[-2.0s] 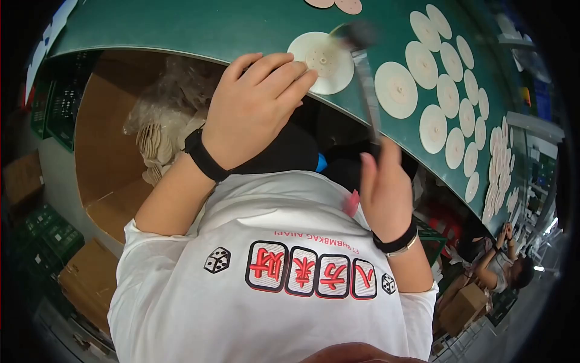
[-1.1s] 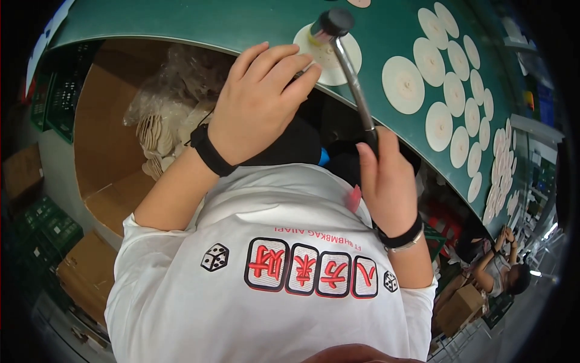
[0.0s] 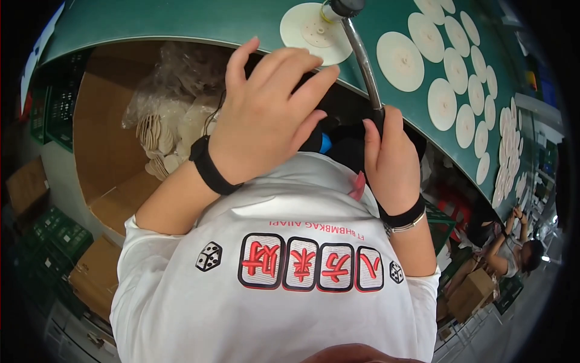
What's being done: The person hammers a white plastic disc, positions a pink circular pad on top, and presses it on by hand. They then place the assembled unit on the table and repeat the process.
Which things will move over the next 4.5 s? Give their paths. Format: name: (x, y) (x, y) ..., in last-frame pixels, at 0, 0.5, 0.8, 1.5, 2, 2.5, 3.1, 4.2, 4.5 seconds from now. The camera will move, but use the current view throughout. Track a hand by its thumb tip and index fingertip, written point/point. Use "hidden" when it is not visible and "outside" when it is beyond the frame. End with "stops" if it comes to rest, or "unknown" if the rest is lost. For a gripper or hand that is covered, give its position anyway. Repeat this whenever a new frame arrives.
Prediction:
rubber mallet with black grip: (368, 74) (393, 81) (378, 77) (367, 88) (418, 94) (461, 93) (483, 145) (432, 122) (424, 114)
white plastic disc with pink pad: (316, 34) (315, 31) (319, 33) (312, 35) (308, 34) (370, 102) (421, 132) hidden hidden
white plastic disc with pink pad: (401, 62) (401, 62) (401, 62) (401, 62) (401, 62) (401, 62) (401, 62) (389, 56) (378, 57)
left hand: (304, 106)/(327, 66) (303, 64)/(304, 39) (304, 102)/(323, 54) (278, 81)/(294, 24) (278, 59)/(291, 33) (351, 72)/(355, 75) (331, 142)/(352, 98) (358, 103)/(381, 70) (347, 111)/(374, 77)
right hand: (367, 123)/(381, 112) (381, 139)/(390, 124) (375, 136)/(387, 127) (378, 146)/(389, 133) (388, 153)/(399, 145) (410, 117)/(418, 117) (449, 156)/(455, 158) (417, 169)/(417, 160) (402, 163)/(410, 152)

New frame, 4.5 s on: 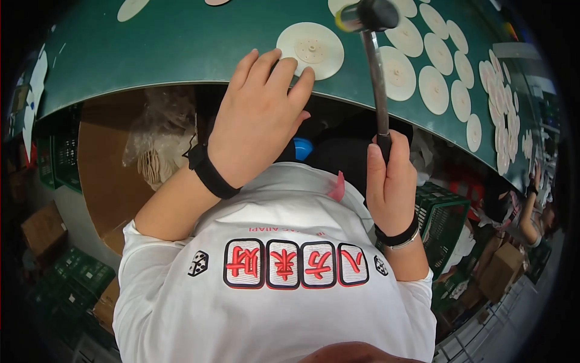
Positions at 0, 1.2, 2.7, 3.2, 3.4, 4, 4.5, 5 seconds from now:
rubber mallet with black grip: (379, 91) (398, 91) (417, 90) (359, 91) (363, 90) (360, 100) (371, 100) (362, 112)
white plastic disc with pink pad: (310, 51) (313, 50) (316, 59) (315, 64) (318, 64) stops
left hand: (298, 111)/(311, 71) (307, 115)/(311, 57) (310, 105)/(309, 52) (323, 141)/(316, 81) (306, 108)/(298, 58) (315, 132)/(316, 84) (298, 118)/(305, 67) (316, 91)/(328, 57)
right hand: (368, 147)/(375, 134) (364, 147)/(376, 136) (376, 149)/(390, 138) (354, 143)/(368, 134) (359, 144)/(373, 134) (355, 148)/(368, 141) (369, 153)/(382, 143) (362, 162)/(376, 153)

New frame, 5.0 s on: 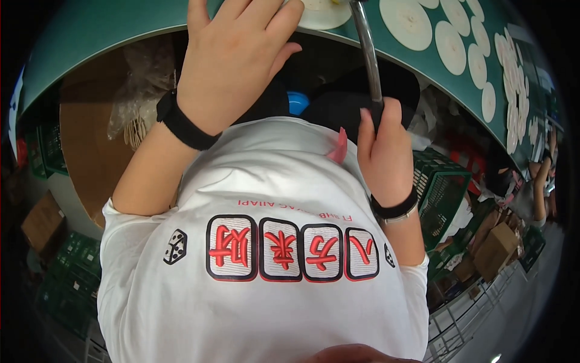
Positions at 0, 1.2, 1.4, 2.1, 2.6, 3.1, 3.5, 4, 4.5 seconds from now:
rubber mallet with black grip: (370, 59) (485, 87) (520, 132) (389, 36) (307, 65) (293, 17) outside outside outside
white plastic disc with pink pad: (320, 5) (435, 65) hidden hidden hidden hidden hidden hidden hidden
left hand: (315, 29)/outside (313, 71)/(323, 61) (261, 38)/(275, 26) outside unknown
right hand: (369, 114)/(385, 105) (464, 86)/(467, 90) (523, 110)/(520, 115) (386, 89)/(388, 82) (327, 107)/(338, 85) (309, 99)/(310, 41) outside outside outside

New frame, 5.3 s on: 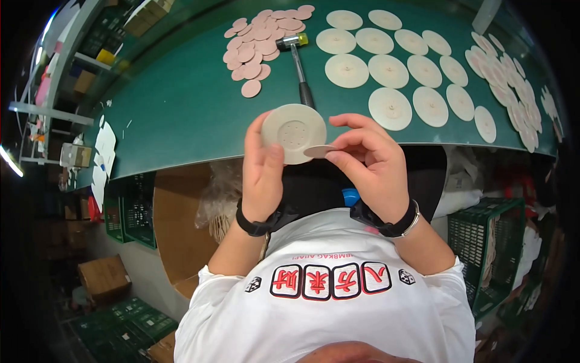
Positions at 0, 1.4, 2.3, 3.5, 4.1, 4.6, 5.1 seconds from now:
white plastic disc: (294, 133) (351, 141) (351, 157) (342, 133) (375, 155) (387, 168) (379, 170)
pink circular pad: (321, 152) (347, 148) (350, 162) (345, 141) (374, 164) hidden hidden
left hand: (277, 140)/(272, 112) (327, 155)/(329, 133) (336, 159)/(332, 133) (337, 146)/(337, 119) (349, 160)/(351, 137) (356, 168)/(357, 160) (354, 174)/(352, 166)
right hand: (334, 156)/(337, 143) (349, 154)/(360, 145) (357, 156)/(367, 147) (360, 142)/(370, 133) (378, 171)/(393, 168) (384, 177)/(400, 173) (380, 177)/(397, 177)

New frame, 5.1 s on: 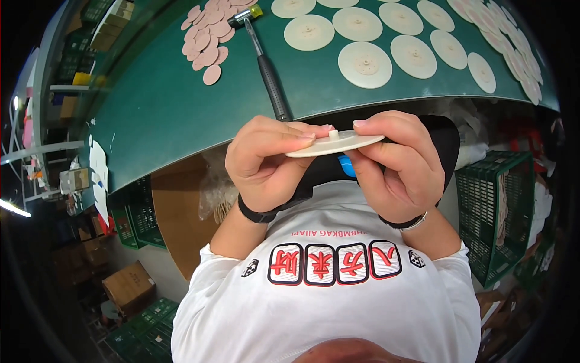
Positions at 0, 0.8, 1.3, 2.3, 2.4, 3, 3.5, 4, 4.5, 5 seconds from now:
white plastic disc: (334, 143) (334, 150) (334, 138) (341, 120) (327, 117) (343, 112) (337, 109) (345, 100) (294, 123) (307, 132)
pink circular pad: hidden hidden hidden (343, 127) (331, 125) (346, 118) (341, 115) (347, 106) (297, 128) (308, 137)
left hand: (318, 147)/(309, 141) (318, 153)/(307, 145) (321, 145)/(308, 140) (327, 128)/(320, 112) (320, 122)/(311, 104) (326, 124)/(321, 108) (326, 125)/(315, 114) (333, 123)/(314, 118) (293, 137)/(278, 115) (295, 145)/(292, 133)
right hand: (350, 147)/(365, 146) (353, 153)/(360, 149) (352, 145)/(362, 128) (340, 119)/(339, 110) (334, 115)/(334, 105) (355, 109)/(352, 89) (356, 99)/(350, 90) (356, 89)/(353, 86) (311, 122)/(305, 103) (314, 137)/(311, 122)

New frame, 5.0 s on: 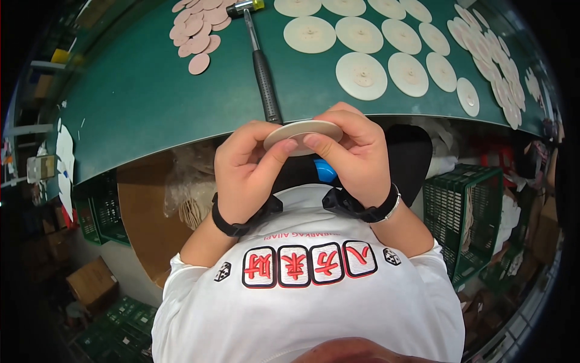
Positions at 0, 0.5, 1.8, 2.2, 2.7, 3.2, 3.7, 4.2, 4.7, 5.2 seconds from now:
rubber mallet with black grip: (257, 52) (257, 52) (257, 52) (272, 44) (282, 104) (277, 117) (295, 111) (299, 125) (284, 131) (285, 136)
white plastic disc: (304, 137) (302, 132) (212, 103) (235, 104) (237, 102) (238, 103) (243, 101) (242, 100) (251, 96) (251, 96)
left hand: (291, 149)/(288, 136) (291, 143)/(284, 124) (200, 126)/(202, 115) (243, 143)/(239, 116) (244, 139)/(240, 111) (246, 141)/(243, 113) (241, 142)/(235, 111) (261, 143)/(250, 114) (257, 143)/(245, 111) (259, 139)/(246, 109)
right hand: (310, 143)/(309, 127) (305, 141)/(308, 122) (282, 89)/(290, 69) (279, 78)/(288, 78) (331, 161)/(332, 144) (327, 159)/(332, 147) (330, 157)/(342, 152) (311, 162)/(321, 156) (302, 168)/(309, 161) (300, 174)/(308, 163)

